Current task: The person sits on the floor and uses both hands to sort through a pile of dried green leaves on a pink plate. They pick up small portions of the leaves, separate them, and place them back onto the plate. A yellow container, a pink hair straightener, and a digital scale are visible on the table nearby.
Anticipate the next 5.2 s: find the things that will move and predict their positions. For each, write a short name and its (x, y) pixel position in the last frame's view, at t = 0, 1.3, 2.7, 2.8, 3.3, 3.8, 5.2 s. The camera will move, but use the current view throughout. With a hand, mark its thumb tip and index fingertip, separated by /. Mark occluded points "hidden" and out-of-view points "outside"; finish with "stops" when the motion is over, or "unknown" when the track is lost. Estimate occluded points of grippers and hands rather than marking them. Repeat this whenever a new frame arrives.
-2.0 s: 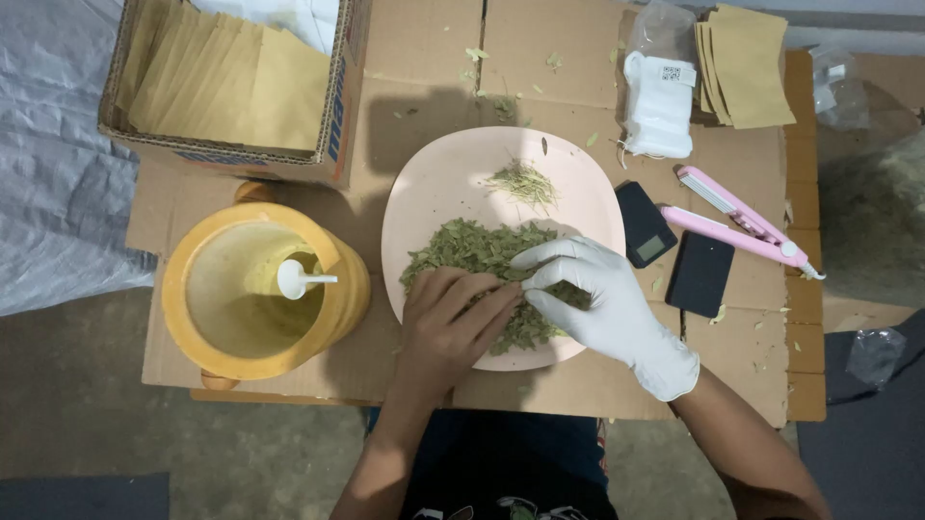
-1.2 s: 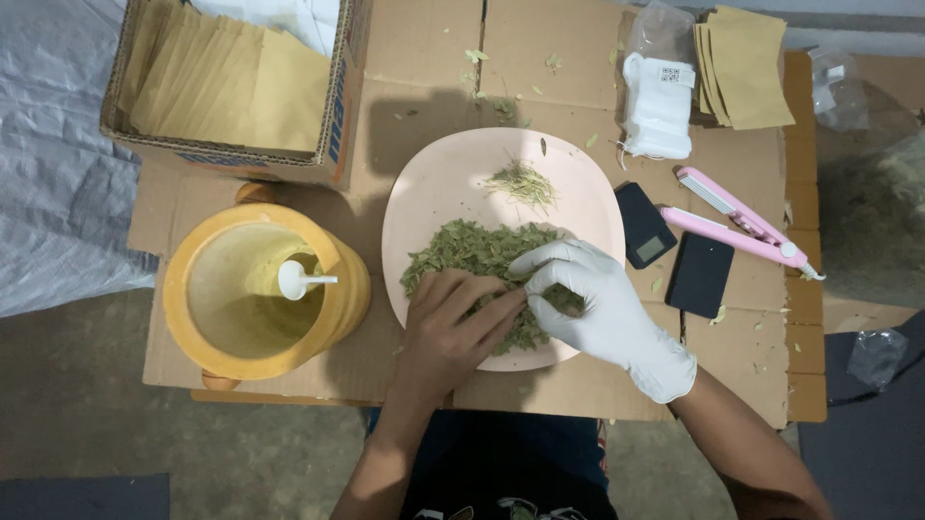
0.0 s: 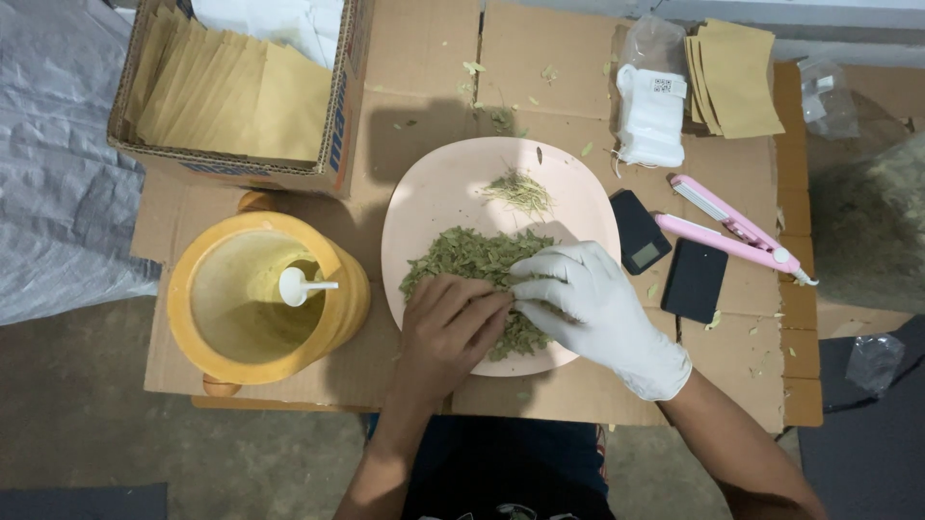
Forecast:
left hand: (504, 298)/(510, 300) (498, 296)/(495, 292) (477, 320)/(479, 292) (486, 317)/(488, 291) (498, 323)/(501, 288) (497, 325)/(501, 288) (496, 327)/(495, 304)
right hand: (517, 296)/(515, 288) (504, 298)/(504, 294) (529, 275)/(530, 263) (526, 277)/(527, 264) (522, 278)/(528, 261) (526, 275)/(531, 267) (526, 289)/(517, 285)

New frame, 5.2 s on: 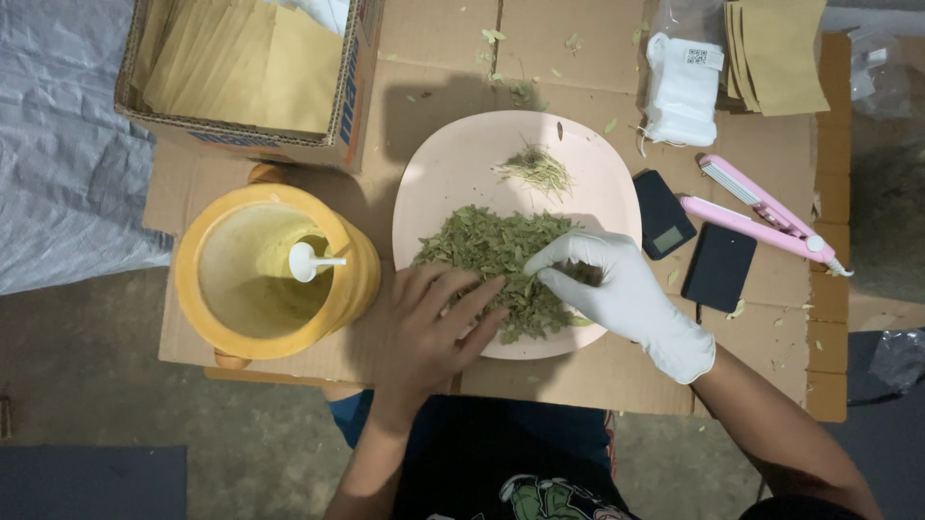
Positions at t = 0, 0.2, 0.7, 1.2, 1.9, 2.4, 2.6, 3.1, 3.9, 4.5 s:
thin dried stem: (525, 273) (523, 274) (527, 272) (526, 277) (529, 274) (530, 273) (541, 256) (538, 150) (533, 154) hidden
left hand: (507, 309)/(507, 286) (535, 299)/(517, 274) (520, 283)/(522, 258) (529, 286)/(531, 287) (528, 288)/(524, 274) (520, 284)/(525, 285) (518, 292)/(519, 286) (499, 323)/(502, 306) (494, 328)/(495, 308) (466, 301)/(464, 287)
right hand: (540, 271)/(531, 267) (538, 274)/(531, 268) (542, 263)/(535, 260) (537, 271)/(531, 267) (542, 265)/(532, 263) (543, 263)/(536, 260) (549, 255)/(544, 253) (546, 150)/(545, 145) (556, 149)/(546, 155) (561, 185)/(580, 184)

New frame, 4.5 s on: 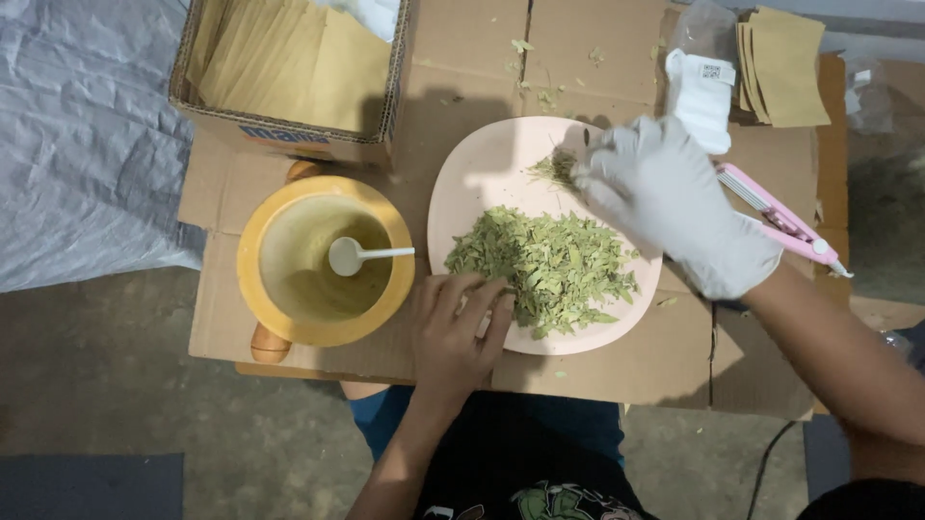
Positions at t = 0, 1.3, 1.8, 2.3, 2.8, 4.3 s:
left hand: (511, 294)/(508, 281) (530, 317)/(522, 285) (520, 311)/(521, 284) (510, 306)/(514, 279) (502, 303)/(506, 288) (584, 308)/(570, 269)
right hand: (590, 187)/(608, 187) (575, 262)/(564, 251) (568, 256)/(554, 253) (533, 242)/(534, 234) (504, 248)/(516, 238) (599, 291)/(609, 256)

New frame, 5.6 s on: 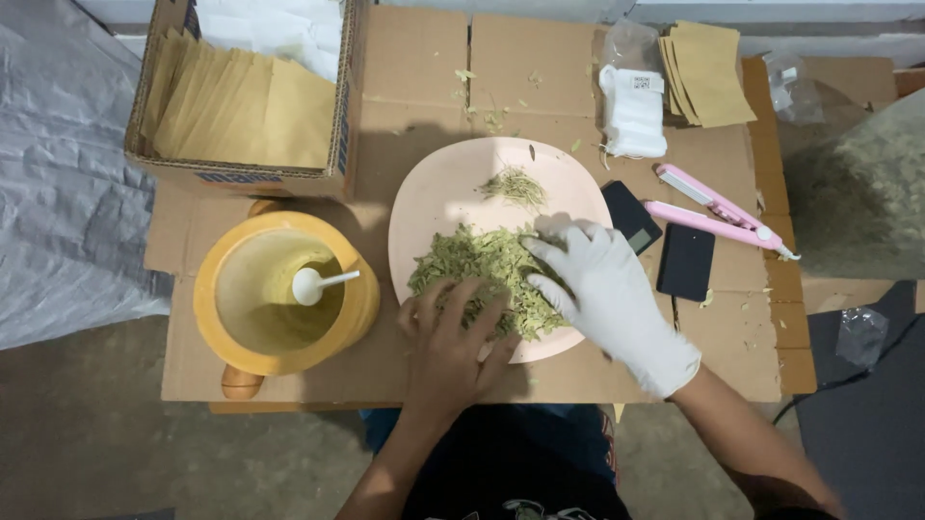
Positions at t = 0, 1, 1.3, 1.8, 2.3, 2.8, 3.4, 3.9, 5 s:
left hand: (521, 338)/(508, 298) (498, 323)/(507, 321) (489, 324)/(500, 323) (516, 325)/(514, 296) (501, 309)/(503, 303) (500, 305)/(501, 299) (507, 313)/(512, 311) (506, 308)/(506, 308) (503, 317)/(506, 313)
right hand: (529, 281)/(528, 248) (529, 310)/(535, 303) (526, 303)/(536, 298) (519, 310)/(520, 302) (530, 307)/(520, 300) (537, 301)/(529, 288) (523, 311)/(516, 304) (541, 289)/(542, 291) (516, 312)/(519, 308)

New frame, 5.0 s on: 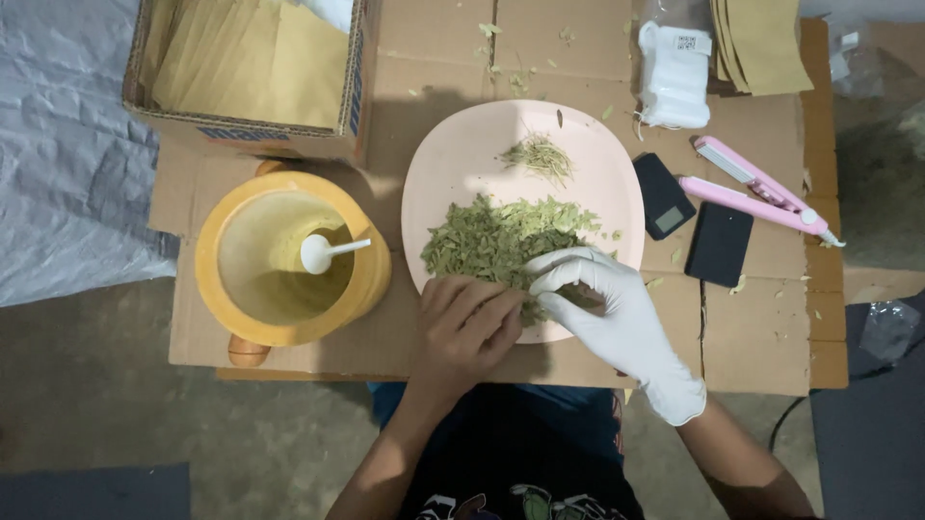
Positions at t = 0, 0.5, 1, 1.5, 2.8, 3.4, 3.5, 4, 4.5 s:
left hand: (522, 299)/(527, 295) (515, 300)/(520, 296) (511, 300)/(517, 300) (507, 298)/(516, 299) (508, 299)/(515, 302) (502, 288)/(516, 267) (499, 287)/(507, 266) (484, 291)/(495, 265) (485, 280)/(494, 259)
right hand: (536, 294)/(540, 290) (528, 304)/(531, 280) (528, 295)/(528, 285) (544, 292)/(547, 288) (536, 301)/(534, 281) (541, 259)/(542, 260) (548, 208)/(551, 216) (551, 140)/(542, 133) (562, 146)/(565, 145)

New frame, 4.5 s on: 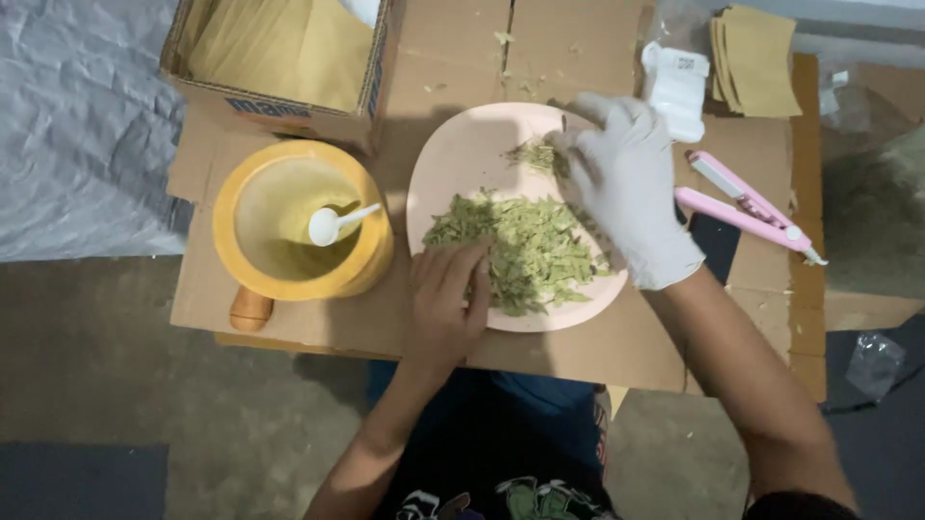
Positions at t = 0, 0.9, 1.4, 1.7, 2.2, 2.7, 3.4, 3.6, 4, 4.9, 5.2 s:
pile of dried green leaves: (519, 248) (528, 256) (520, 251) (519, 254) (514, 264) (523, 271) (519, 274) (514, 265) (512, 257) (515, 246) (515, 248)
left hand: (485, 258)/(495, 239) (509, 280)/(518, 272) (524, 283)/(517, 275) (521, 283)/(513, 273) (521, 283)/(509, 276) (521, 286)/(509, 282) (530, 291)/(514, 269) (518, 280)/(513, 272) (511, 275)/(507, 270) (514, 269)/(518, 263) (518, 271)/(517, 266)
right hand: (566, 147)/(569, 146) (531, 272)/(533, 261) (524, 266)/(530, 252) (523, 269)/(525, 251) (521, 274)/(528, 260) (532, 266)/(532, 256) (527, 274)/(524, 264) (522, 277)/(520, 264) (529, 265)/(523, 247) (526, 255)/(524, 249) (537, 243)/(528, 243)

